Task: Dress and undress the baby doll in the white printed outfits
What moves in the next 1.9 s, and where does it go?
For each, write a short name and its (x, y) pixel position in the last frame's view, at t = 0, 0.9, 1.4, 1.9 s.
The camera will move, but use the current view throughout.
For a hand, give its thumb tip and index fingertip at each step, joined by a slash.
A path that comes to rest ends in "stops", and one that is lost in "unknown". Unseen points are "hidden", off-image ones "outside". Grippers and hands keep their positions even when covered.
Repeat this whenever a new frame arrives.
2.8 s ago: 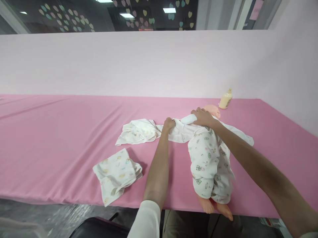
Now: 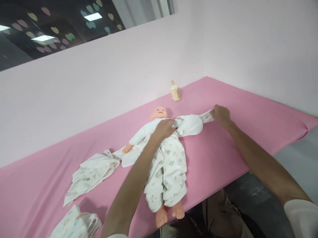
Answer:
white baby shirt with green print: (191, 124) (194, 130) (196, 127) (194, 130)
left hand: (173, 128)/(175, 124) (188, 125)/(190, 122) (187, 126)/(190, 124) (183, 121)/(184, 117)
right hand: (213, 111)/(213, 113) (194, 120)/(195, 124) (203, 117)/(202, 120) (203, 123)/(205, 126)

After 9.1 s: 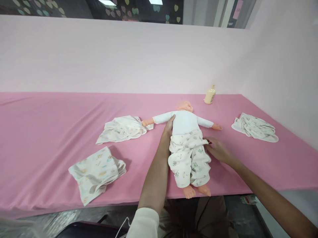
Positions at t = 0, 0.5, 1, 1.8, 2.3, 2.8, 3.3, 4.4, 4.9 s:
white baby pants with green print: (189, 159) (192, 161) (192, 162) (195, 166) (196, 169) (196, 179) (198, 190) (203, 216) (234, 172)
right hand: (207, 144)/(202, 143) (215, 171)/(213, 165) (212, 176)/(212, 162) (209, 166)/(203, 152) (210, 183)/(203, 159) (202, 194)/(202, 171) (206, 197)/(206, 192) (216, 219)/(210, 199) (272, 134)/(251, 120)

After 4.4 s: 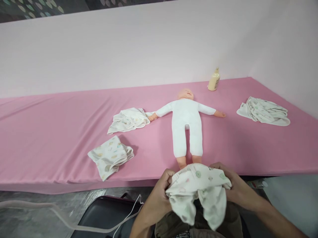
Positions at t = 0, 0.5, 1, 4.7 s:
white baby pants with green print: (200, 190) (231, 155) hidden (292, 155)
left hand: (187, 200)/(178, 184) (183, 123)/(176, 132) unknown
right hand: (212, 193)/(208, 177) (266, 108)/(246, 97) unknown

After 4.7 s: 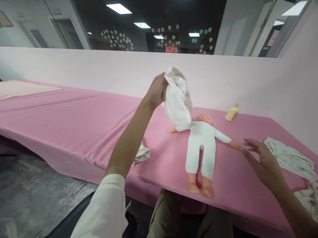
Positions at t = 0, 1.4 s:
right hand: (241, 149)/(244, 140) (264, 160)/(257, 159)

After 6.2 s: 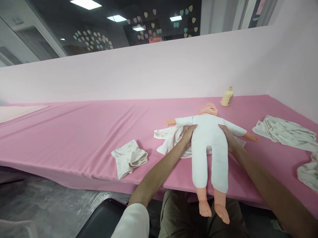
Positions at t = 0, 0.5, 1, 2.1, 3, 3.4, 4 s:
white baby shirt with yellow print: (173, 139) (173, 139) (173, 139) (176, 142) (182, 139) (182, 131) (187, 129)
left hand: (198, 125)/(193, 124) (196, 127)/(188, 125) (189, 129)/(182, 126) (168, 127)/(168, 128) (184, 124)/(183, 119) (189, 136)/(192, 131) (202, 147)/(202, 150)
right hand: (218, 125)/(214, 128) (215, 127)/(210, 130) (217, 127)/(221, 134) (180, 128)/(180, 123) (182, 125)/(182, 123) (193, 117)/(191, 119) (198, 123)/(196, 125)

